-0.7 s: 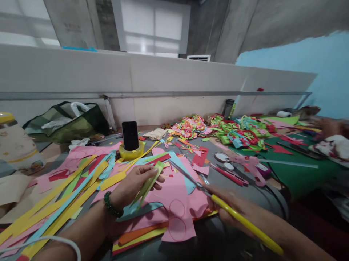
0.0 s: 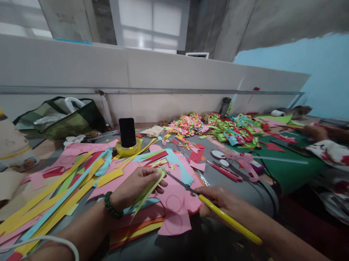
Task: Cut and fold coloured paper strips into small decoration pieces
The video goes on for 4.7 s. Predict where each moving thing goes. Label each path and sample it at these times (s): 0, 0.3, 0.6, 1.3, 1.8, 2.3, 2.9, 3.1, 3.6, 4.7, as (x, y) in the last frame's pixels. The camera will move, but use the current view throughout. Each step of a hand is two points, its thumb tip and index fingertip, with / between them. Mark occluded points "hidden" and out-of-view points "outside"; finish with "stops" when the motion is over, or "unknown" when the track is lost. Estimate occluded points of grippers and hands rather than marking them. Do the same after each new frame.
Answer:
light green pointed paper strips: (150, 188) (134, 168) (134, 172) (146, 157) (146, 158) (142, 152) (150, 157) (151, 160) (156, 154) (164, 168)
scissors with yellow and red handles: (203, 198) (220, 178) (211, 179) (216, 176) (222, 173) stops
red and yellow pointed paper strips: (159, 164) (159, 164) (159, 164) (159, 164) (159, 164) (154, 163) (151, 161) (151, 164) (157, 156) (163, 171)
left hand: (165, 174)/(165, 182) (145, 158)/(145, 160) (144, 162)/(142, 161) (150, 156)/(149, 148) (150, 159)/(150, 152) (144, 152)/(143, 147) (154, 157)/(152, 156) (158, 155)/(157, 158) (152, 145)/(152, 149) (149, 157)/(152, 157)
right hand: (196, 208)/(194, 204) (210, 174)/(210, 173) (208, 177)/(211, 177) (169, 150)/(165, 146) (156, 149)/(154, 146) (164, 162)/(164, 160) (155, 154)/(156, 151) (156, 155)/(156, 147) (161, 149)/(162, 151) (161, 159)/(160, 155)

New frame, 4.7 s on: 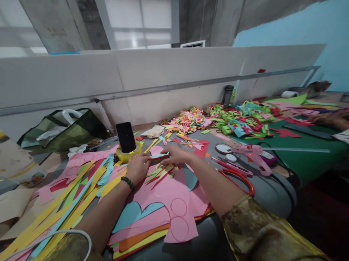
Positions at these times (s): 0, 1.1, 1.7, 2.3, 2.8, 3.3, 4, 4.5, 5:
scissors with yellow and red handles: (230, 173) (230, 173) (230, 173) (230, 173) (230, 173) (230, 173) (230, 173) (221, 178) (224, 181)
red pointed paper strips: (157, 159) (151, 151) (145, 173) (148, 165) (148, 166) (149, 162) (149, 159) (151, 159) (159, 164)
left hand: (150, 161)/(153, 159) (145, 153)/(143, 149) (156, 163)/(156, 173) (155, 162)/(156, 166) (154, 160)/(156, 166) (156, 160)/(156, 165) (153, 157)/(154, 162) (155, 156)/(156, 162) (164, 161)/(166, 167)
right hand: (162, 161)/(161, 156) (162, 153)/(162, 154) (155, 167)/(154, 166) (153, 152)/(155, 155) (152, 153)/(155, 155) (153, 152)/(156, 153) (206, 157)/(205, 154) (229, 181)/(220, 165) unknown

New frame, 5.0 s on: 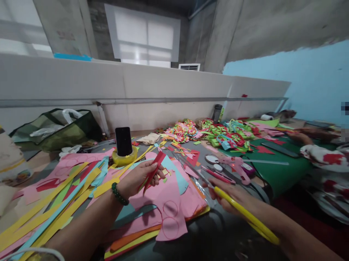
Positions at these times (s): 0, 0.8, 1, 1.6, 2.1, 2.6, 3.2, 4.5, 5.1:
light green pointed paper strips: (157, 175) (157, 175) (157, 175) (157, 175) (154, 184) (153, 168) (155, 165) stops
scissors with yellow and red handles: (210, 185) (216, 189) (217, 185) (219, 182) stops
red pointed paper strips: (155, 167) (157, 175) (140, 165) (146, 166) (146, 169) (149, 171) (157, 166) stops
red and yellow pointed paper strips: (156, 179) (156, 179) (156, 179) (156, 179) (153, 187) (152, 170) (155, 167) stops
short yellow paper strip: hidden hidden hidden hidden hidden hidden hidden (93, 156) (115, 167)
left hand: (160, 164)/(162, 169) (164, 169)/(165, 176) (149, 159)/(149, 164) (152, 164)/(148, 166) (153, 167)/(151, 169) (157, 166)/(155, 168) (130, 142)/(129, 139) (94, 160)/(98, 159) (119, 169)/(121, 170)

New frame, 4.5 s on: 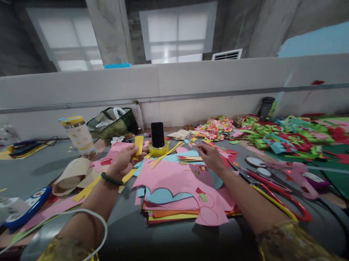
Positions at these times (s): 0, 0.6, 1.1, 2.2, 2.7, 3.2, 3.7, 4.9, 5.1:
short yellow paper strip: (139, 145) (153, 156) (162, 170) (160, 170) (158, 164) (165, 164) (179, 172) (180, 184) (181, 184)
left hand: (139, 148)/(141, 147) (156, 158)/(157, 160) (159, 170)/(164, 169) (159, 170)/(157, 168) (155, 165)/(154, 171) (170, 169)/(168, 153) (174, 178)/(178, 179) (178, 188)/(177, 197) (177, 188)/(178, 197)
right hand: (196, 148)/(195, 149) (192, 167)/(184, 166) (196, 152)/(194, 155) (180, 147)/(180, 145) (170, 157)/(169, 158) (168, 162)/(168, 156) (192, 171)/(187, 168) (209, 177)/(199, 170) (210, 187)/(197, 183)

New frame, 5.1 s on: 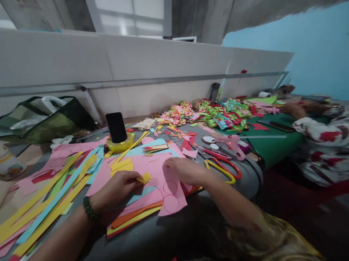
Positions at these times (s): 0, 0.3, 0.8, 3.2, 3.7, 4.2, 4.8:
pink hot glue gun: (233, 144) (233, 144) (233, 144) (233, 144) (214, 153) (187, 168) (180, 173)
short yellow paper strip: (145, 178) (144, 178) (143, 183) (162, 173) (159, 179) stops
left hand: (141, 182)/(143, 191) (140, 183)/(144, 190) (141, 187)/(144, 194) (156, 178)/(161, 180) (155, 185)/(158, 191) (154, 186)/(155, 192) (155, 187)/(153, 193)
right hand: (175, 171)/(163, 171) (169, 169)/(153, 165) (196, 218)/(181, 232) (230, 165)/(227, 162) unknown

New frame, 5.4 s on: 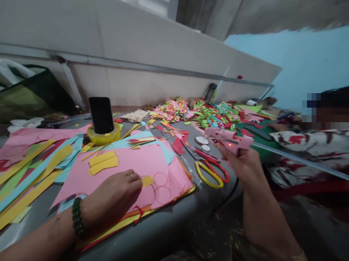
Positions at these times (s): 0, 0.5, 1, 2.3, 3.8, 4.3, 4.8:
short yellow paper strip: (147, 181) (145, 177) (143, 167) (144, 171) (119, 158) (111, 150) (138, 159)
left hand: (139, 187)/(140, 195) (138, 185)/(138, 194) (137, 178)/(139, 183) (140, 173)/(140, 184) (120, 162)/(119, 163) (110, 153)/(108, 155) (122, 150)/(120, 149)
right hand: (217, 146)/(217, 147) (218, 149)/(224, 154) (229, 155)/(232, 156) (143, 171)/(149, 174) (175, 232)/(171, 236) unknown

